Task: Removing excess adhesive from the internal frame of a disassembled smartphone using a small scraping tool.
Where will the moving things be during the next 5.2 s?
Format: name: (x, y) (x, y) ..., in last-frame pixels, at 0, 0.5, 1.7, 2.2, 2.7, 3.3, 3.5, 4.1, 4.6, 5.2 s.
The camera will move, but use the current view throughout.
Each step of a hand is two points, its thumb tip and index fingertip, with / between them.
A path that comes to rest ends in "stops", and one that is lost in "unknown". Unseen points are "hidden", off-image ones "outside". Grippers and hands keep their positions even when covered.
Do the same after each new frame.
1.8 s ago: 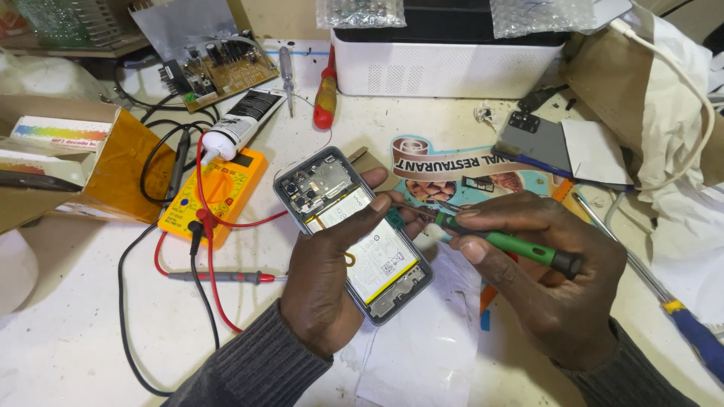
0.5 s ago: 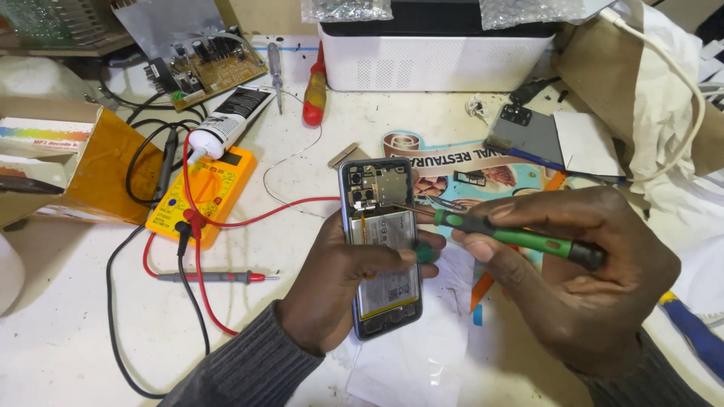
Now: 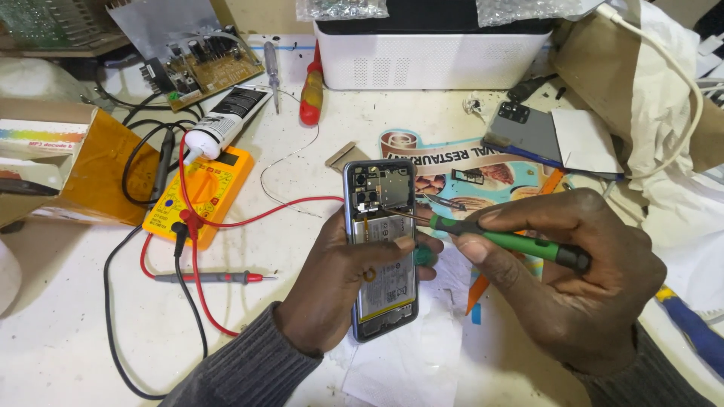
opened smartphone with exposed battery: (381, 250) (381, 252) (383, 236) (382, 238) (381, 239) (356, 225) (362, 232) (358, 226) stops
green precision screwdriver: (498, 237) (496, 227) (474, 178) (470, 180) (500, 171) (503, 186) (518, 183) (502, 196) stops
left hand: (414, 249)/(424, 212) (424, 254)/(423, 216) (419, 247)/(410, 210) (418, 249)/(409, 213) (406, 247)/(405, 194) (392, 222)/(396, 174) (407, 228)/(403, 184) (407, 224)/(403, 181) (407, 219)/(403, 177) (401, 215)/(397, 176)
right hand: (471, 235)/(501, 219) (481, 232)/(494, 206) (481, 169)/(479, 182) (475, 172)/(472, 190) (510, 184)/(498, 167) (507, 189)/(498, 177) (524, 188)/(515, 178) (512, 200)/(496, 187) (508, 202)/(496, 185) (505, 204)/(494, 190)

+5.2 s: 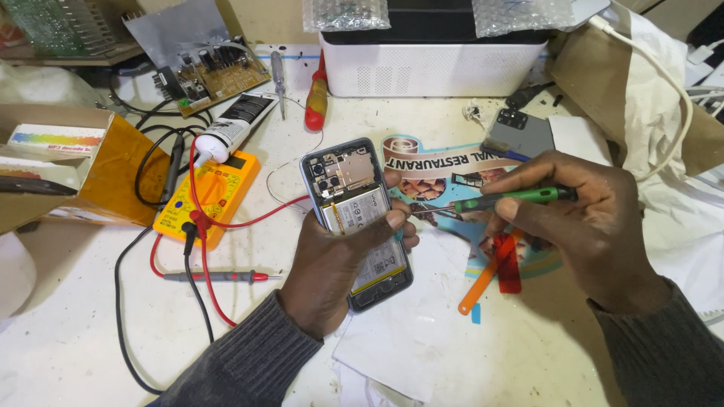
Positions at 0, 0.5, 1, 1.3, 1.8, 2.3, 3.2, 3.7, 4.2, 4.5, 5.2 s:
opened smartphone with exposed battery: (358, 224) (355, 224) (370, 231) (375, 232) (378, 233) (379, 233) (377, 234) (378, 234) (381, 234) (378, 245) (377, 240)
green precision screwdriver: (499, 200) (494, 203) (478, 217) (475, 218) (472, 221) (471, 221) (475, 221) (471, 221) (475, 217) (475, 193) (454, 174)
left hand: (403, 214)/(398, 178) (403, 217)/(394, 176) (410, 238)/(412, 198) (413, 241)/(414, 199) (421, 241)/(418, 202) (427, 240)/(415, 207) (423, 239)/(410, 202) (424, 240)/(417, 202) (423, 243)/(411, 204) (430, 249)/(365, 128) (417, 236)/(372, 142)
right hand: (502, 204)/(492, 191) (494, 208)/(491, 193) (477, 224)/(479, 206) (472, 227)/(473, 203) (466, 229)/(466, 209) (467, 229)/(468, 208) (471, 225)/(474, 204) (468, 229)/(468, 206) (472, 228)/(473, 207) (477, 180)/(487, 186) (462, 151)/(524, 191)

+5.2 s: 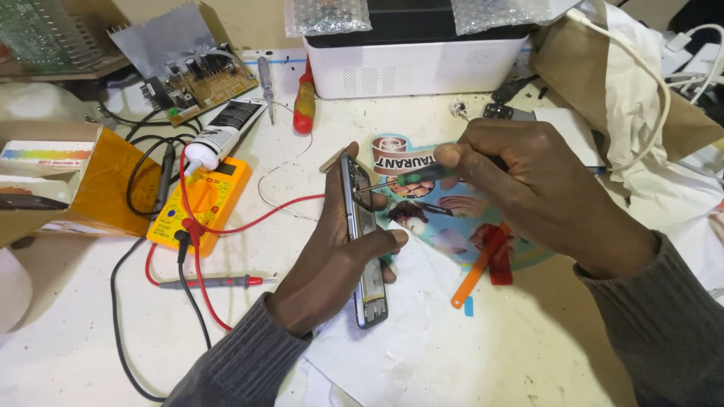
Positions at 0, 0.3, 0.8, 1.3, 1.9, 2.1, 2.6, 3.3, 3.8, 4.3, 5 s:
opened smartphone with exposed battery: (365, 240) (365, 241) (365, 243) (365, 243) (351, 243) (349, 243) (341, 234) (342, 230) (335, 226) (328, 221) (343, 226)
green precision screwdriver: (436, 172) (433, 173) (435, 179) (437, 179) (476, 173) (467, 168) (460, 168) (470, 174) (464, 176) (456, 194) (461, 188)
left hand: (403, 234)/(356, 143) (395, 244)/(356, 145) (392, 250)/(359, 145) (394, 246)/(358, 141) (380, 227)/(384, 202) (379, 231)/(382, 201) (374, 222)/(369, 190) (379, 205)/(385, 177) (369, 200)/(370, 175) (368, 197)/(358, 170) (384, 214)/(384, 173)
right hand: (442, 149)/(504, 185) (449, 183)/(435, 161) (448, 166)/(453, 190) (452, 185)/(432, 172) (470, 173)/(473, 170) (464, 169)/(469, 167) (458, 171)/(463, 167) (474, 166)/(473, 166) (462, 171)/(467, 168) (444, 193)/(458, 181) (450, 186)/(464, 172)

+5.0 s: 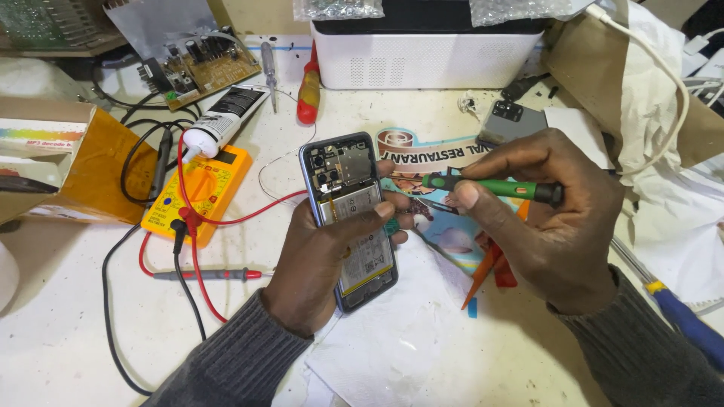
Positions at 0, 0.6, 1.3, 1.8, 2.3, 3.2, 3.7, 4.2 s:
opened smartphone with exposed battery: (350, 220) (354, 223) (359, 224) (373, 226) (374, 226) (378, 226) (360, 218) (329, 204)
green precision screwdriver: (475, 185) (474, 185) (480, 184) (477, 175) (476, 172) (480, 167) (509, 147) (467, 176)
left hand: (392, 210)/(394, 168) (398, 213)/(396, 173) (400, 230)/(404, 177) (418, 266)/(418, 214) (418, 268)/(415, 220) (427, 269)/(408, 224) (410, 245)/(406, 211) (376, 206)/(362, 152)
right hand: (465, 183)/(479, 169) (463, 182)/(478, 171) (466, 195)/(473, 182) (475, 175)/(477, 161) (481, 175)/(473, 167) (490, 175)/(472, 158) (503, 164)/(501, 143) (457, 185)/(460, 173)

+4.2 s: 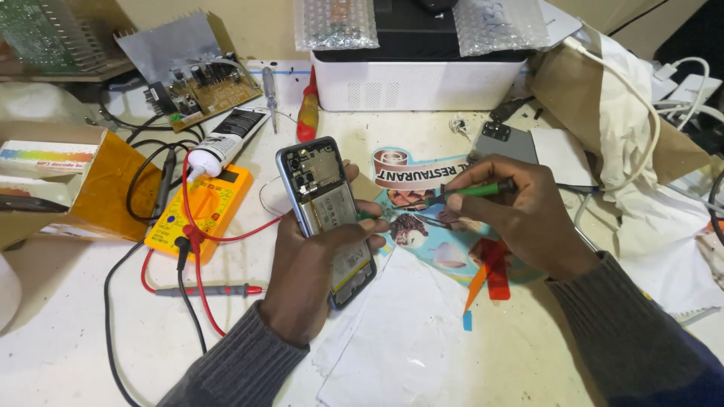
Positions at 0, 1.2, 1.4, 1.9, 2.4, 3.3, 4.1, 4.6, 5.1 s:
opened smartphone with exposed battery: (327, 223) (324, 227) (318, 223) (325, 223) (358, 239) (362, 242) (372, 246) stops
green precision screwdriver: (457, 194) (462, 198) (451, 207) (462, 202) (483, 184) (478, 186) (484, 185) (479, 183) (477, 184)
left hand: (372, 224)/(358, 172) (371, 211)/(364, 179) (362, 205)/(354, 177) (370, 212)/(362, 176) (389, 224)/(401, 204) (382, 223)/(409, 200) (416, 263)/(409, 235) (418, 272)/(406, 241) (420, 273)/(405, 245)
right hand: (449, 203)/(451, 191) (457, 199)/(460, 190) (445, 212)/(452, 200) (453, 208)/(462, 189) (472, 186)/(483, 171) (470, 188)/(478, 172) (486, 170)/(481, 180) (483, 176)/(484, 189) (481, 191)/(473, 174)

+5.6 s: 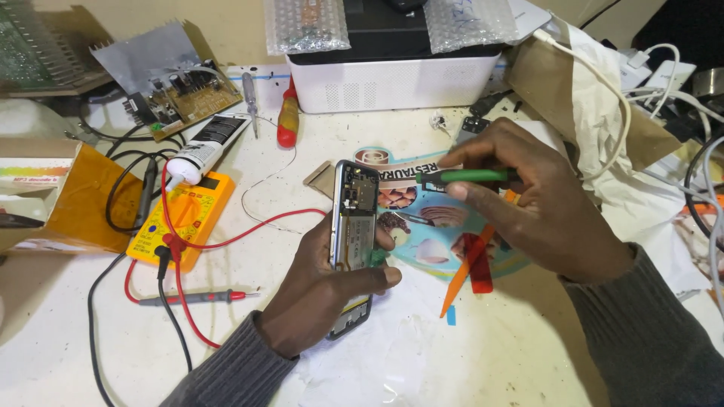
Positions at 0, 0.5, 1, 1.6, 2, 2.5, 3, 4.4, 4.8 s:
opened smartphone with exposed battery: (353, 249) (353, 248) (301, 217) (326, 233) (327, 234) (321, 232) (312, 229) (361, 252) (361, 252)
green precision screwdriver: (452, 176) (454, 178) (464, 195) (471, 191) (462, 201) (460, 204) (447, 216) (458, 194) (457, 193)
left hand: (398, 274)/(383, 243) (396, 270)/(385, 240) (338, 222)/(331, 162) (370, 231)/(368, 198) (373, 228)/(377, 196) (368, 225)/(369, 192) (361, 217)/(352, 187) (380, 224)/(398, 203) (388, 231)/(402, 213)
right hand: (452, 188)/(443, 167) (448, 191)/(443, 171) (456, 198)/(467, 194) (467, 191)/(478, 185) (458, 198)/(466, 192) (453, 206)/(465, 196) (432, 221)/(444, 212) (448, 197)/(459, 182) (449, 196)/(460, 181)

